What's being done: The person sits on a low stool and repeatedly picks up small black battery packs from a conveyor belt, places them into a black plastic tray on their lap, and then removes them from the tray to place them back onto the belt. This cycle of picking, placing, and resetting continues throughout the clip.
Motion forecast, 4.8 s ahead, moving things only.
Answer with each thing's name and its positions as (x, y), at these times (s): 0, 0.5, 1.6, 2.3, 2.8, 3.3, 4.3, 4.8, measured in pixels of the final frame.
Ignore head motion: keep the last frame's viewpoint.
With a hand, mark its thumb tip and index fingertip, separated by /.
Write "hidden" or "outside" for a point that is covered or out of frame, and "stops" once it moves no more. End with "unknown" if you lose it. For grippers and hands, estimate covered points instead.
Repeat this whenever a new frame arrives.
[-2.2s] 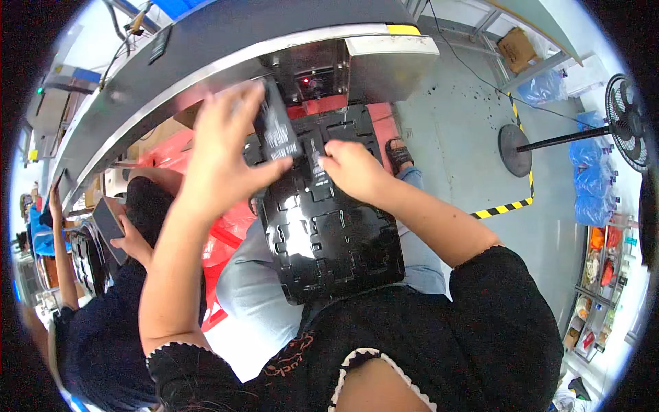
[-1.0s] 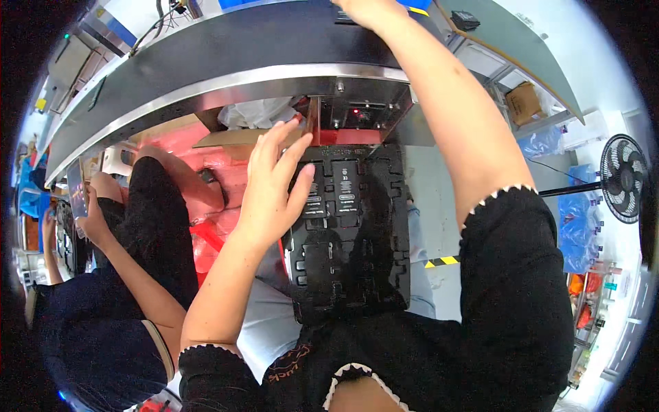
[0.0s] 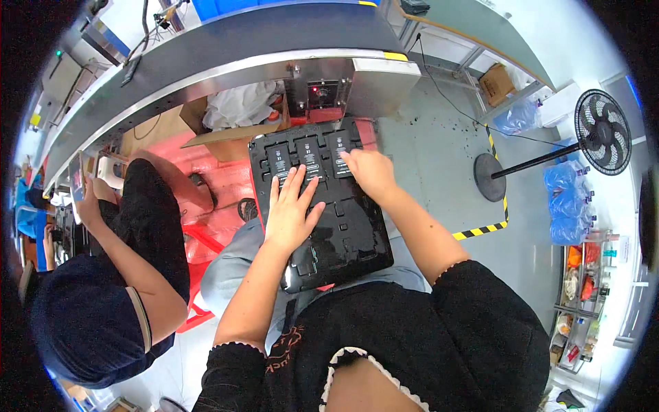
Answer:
black battery pack: (131, 70) (131, 70) (131, 70) (131, 70) (355, 9) (369, 7) (300, 257) (296, 268)
left hand: (320, 206)/(315, 178) (272, 209)/(255, 194) (270, 212)/(271, 202) (289, 258)/(276, 245) (293, 261)/(272, 249) (297, 262)/(274, 249) (299, 248)/(271, 234) (273, 255)/(262, 246)
right hand: (342, 156)/(355, 165) (355, 171)/(351, 162) (356, 180)/(353, 192) (370, 244)/(371, 232) (353, 1)/(368, 6) (381, 5)/(394, 17) (309, 273)/(314, 270) (321, 271)/(304, 251)

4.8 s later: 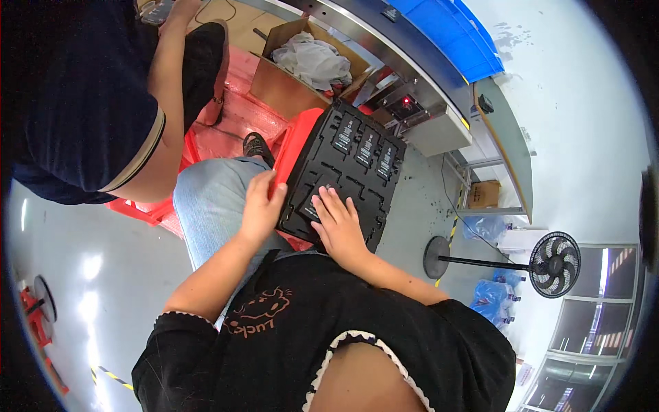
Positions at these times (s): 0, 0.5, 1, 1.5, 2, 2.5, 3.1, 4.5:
black battery pack: (314, 204) (326, 184) stops
black battery pack: (391, 13) (391, 13) (391, 13) (473, 72) (355, 205) (348, 198) stops
black battery pack: hidden hidden outside outside outside outside outside (397, 208)
left hand: (282, 187)/(274, 173) (306, 204)/(293, 167) (303, 215)/(290, 175) (304, 214)/(291, 175) (297, 201)/(283, 163) (222, 183)/(208, 159) (225, 186)/(210, 167) (220, 182)/(205, 166)
right hand: (317, 225)/(317, 198) (326, 216)/(320, 200) (445, 72)/(463, 47) (465, 89)/(478, 64) (353, 225)/(349, 178) (345, 219)/(348, 204) (412, 41)/(433, 17) (386, 204)/(379, 198)

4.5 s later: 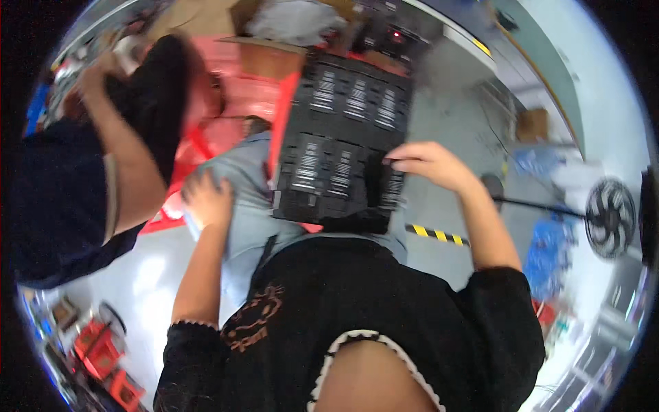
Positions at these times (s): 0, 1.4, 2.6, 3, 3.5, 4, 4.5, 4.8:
black battery pack: (391, 185) (358, 201) hidden hidden hidden hidden hidden hidden
black plastic tray: hidden (341, 0) (281, 147) (336, 140) (346, 132) stops
left hand: (223, 180)/(205, 170) outside (204, 145)/(218, 136) (288, 138)/(282, 126) (298, 122)/(288, 125) (300, 127)/(288, 123) (312, 140)/(307, 124) (309, 141)/(307, 123)
right hand: (398, 168)/(389, 160) (363, 236)/(359, 209) (390, 179)/(382, 170) (392, 174)/(410, 160) (391, 158)/(391, 151) (394, 165)/(400, 155) (383, 163)/(388, 152) (379, 166)/(384, 151)

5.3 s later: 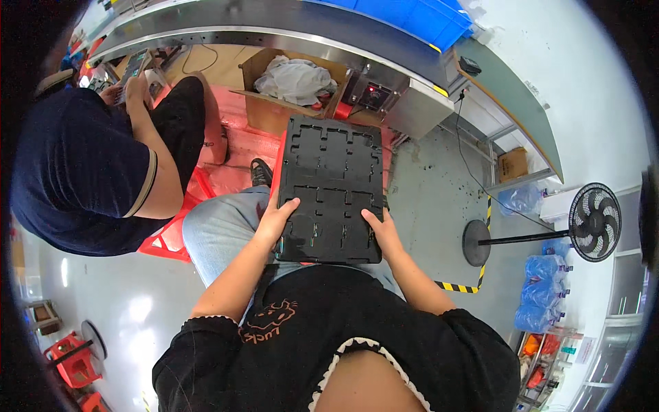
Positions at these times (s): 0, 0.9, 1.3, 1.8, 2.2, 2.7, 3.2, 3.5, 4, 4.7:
left hand: (298, 199)/(293, 185) (306, 229)/(285, 215) (288, 216)/(262, 197) (226, 199)/(211, 200) (222, 203)/(208, 206) (218, 204)/(205, 207) (217, 205)/(204, 206) (217, 205)/(205, 207) (220, 203)/(207, 205) (216, 202)/(210, 206)
right hand: (365, 211)/(367, 204) (352, 141)/(369, 126) (349, 136)/(372, 122) (354, 139)/(375, 126) (356, 139)/(377, 126) (357, 136)/(374, 126) (357, 136)/(374, 125) (357, 136)/(374, 126) (357, 134)/(375, 124) (375, 131)/(390, 137)

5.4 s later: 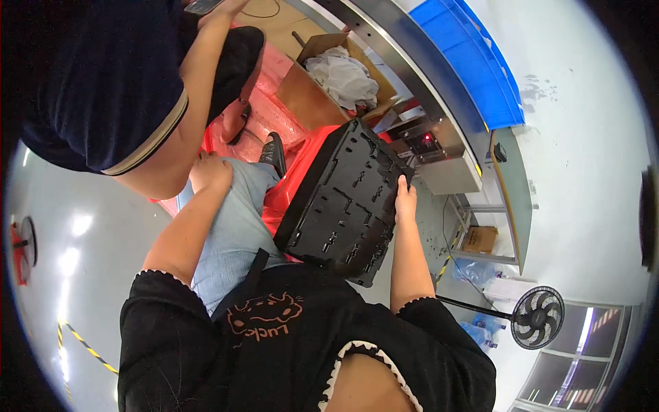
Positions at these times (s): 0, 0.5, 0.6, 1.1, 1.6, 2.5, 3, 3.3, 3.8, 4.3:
black plastic tray: (348, 203) (361, 205) (363, 203) (364, 204) (359, 204) (381, 207) (399, 209) (386, 202) (370, 205) (350, 202)
left hand: (224, 162)/(211, 160) (236, 163)/(222, 157) (236, 159)/(223, 154) (227, 136)/(214, 127) (285, 177)/(273, 162) (316, 191)/(314, 203) (284, 155)/(292, 158) (339, 206)/(329, 185) (330, 223)/(319, 183) (293, 185)/(290, 200)
right hand: (402, 175)/(408, 184) (409, 177)/(408, 184) (410, 177)/(407, 183) (411, 177)/(407, 185) (396, 223)/(381, 224) (400, 231)/(381, 239) (401, 232)/(386, 239) (401, 229)/(386, 238) (396, 234)/(382, 242) (378, 236)/(361, 228)

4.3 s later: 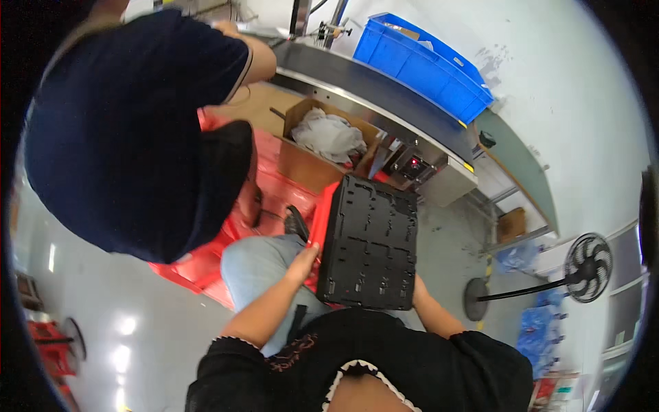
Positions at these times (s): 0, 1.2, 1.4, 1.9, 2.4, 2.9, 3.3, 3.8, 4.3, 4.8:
black battery pack: hidden (398, 75) (398, 75) (398, 75) (409, 92) (375, 183) (366, 193) (362, 210) (359, 207) (356, 207)
black battery pack: hidden (355, 54) (355, 54) (355, 54) (355, 54) (355, 54) (355, 54) (355, 54) (459, 125) (437, 178)
left hand: (318, 246)/(320, 259) (300, 268)/(309, 267) (297, 254)/(291, 255) (314, 215)/(305, 220) (311, 219)/(302, 224) (312, 216)/(302, 223) (355, 196)/(352, 172) (357, 221)/(366, 198) (355, 232)/(365, 197) (347, 213)/(369, 184)
right hand: (408, 263)/(391, 262) (380, 286)/(370, 286) (403, 279)/(397, 283) (434, 115)/(438, 107) (408, 105)/(413, 86) (369, 180)/(364, 176) (365, 183)/(359, 173) (440, 126)/(444, 113) (448, 130)/(452, 112) (425, 159)/(430, 144)

